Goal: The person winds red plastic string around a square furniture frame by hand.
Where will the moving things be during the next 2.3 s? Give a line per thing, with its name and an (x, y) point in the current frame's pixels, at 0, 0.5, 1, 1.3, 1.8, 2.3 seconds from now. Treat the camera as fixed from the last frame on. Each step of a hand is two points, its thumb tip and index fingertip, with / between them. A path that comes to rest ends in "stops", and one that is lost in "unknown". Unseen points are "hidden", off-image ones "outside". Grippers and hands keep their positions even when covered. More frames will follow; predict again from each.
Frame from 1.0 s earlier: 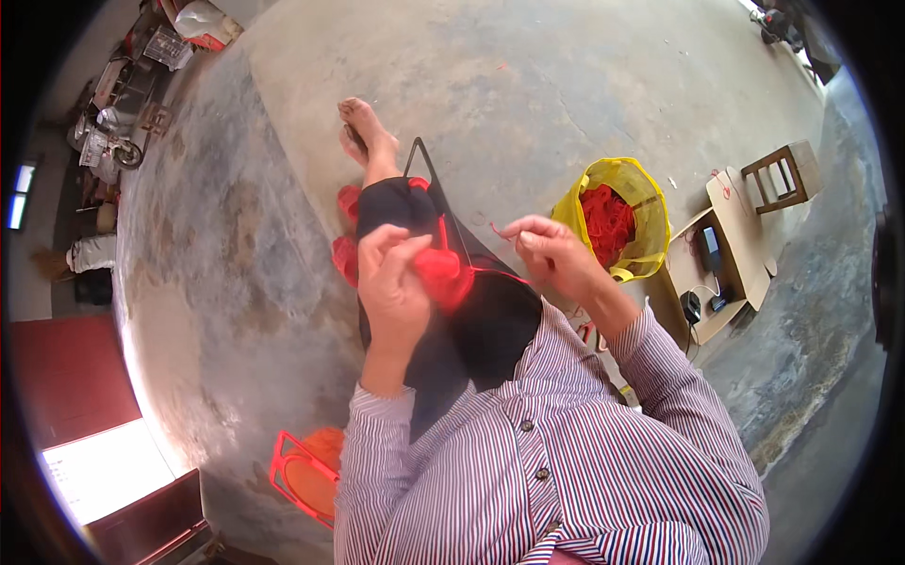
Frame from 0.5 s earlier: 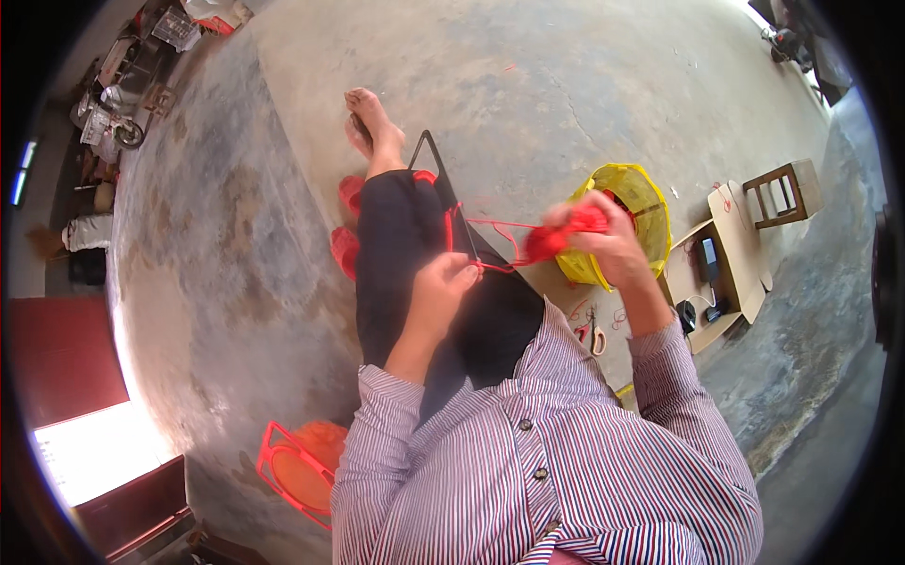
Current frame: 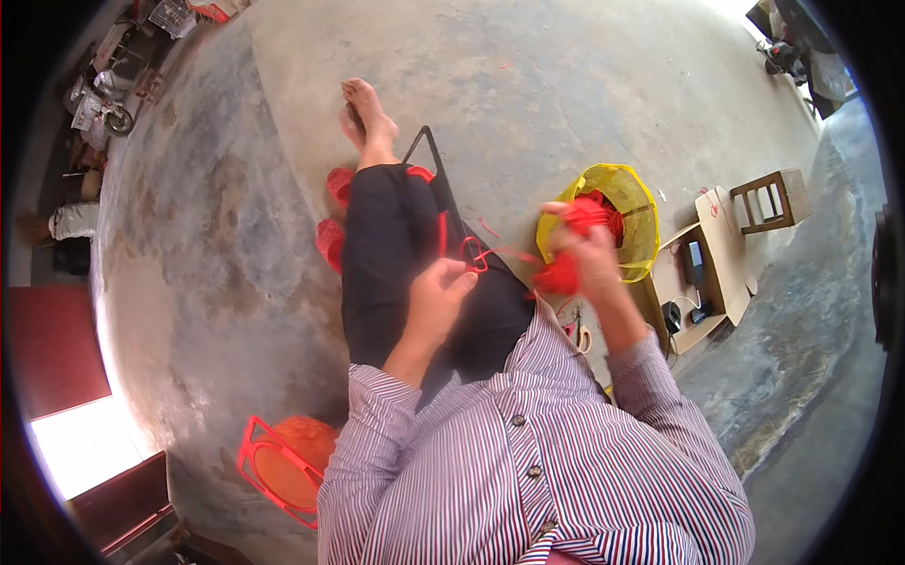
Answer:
red plastic string bundle: (571, 246) (504, 311) (473, 262) (451, 251) (680, 224) (621, 287)
left hand: (472, 274)/(467, 269) (475, 271)/(468, 263) (441, 232)/(450, 246) (419, 221)/(421, 242) (446, 222)/(455, 250) (452, 248)/(452, 264)
right hand: (558, 229)/(554, 217) (497, 316)/(483, 293) (506, 255)/(497, 243) (473, 256)/(470, 227) (699, 203)/(677, 187) (623, 270)/(612, 269)

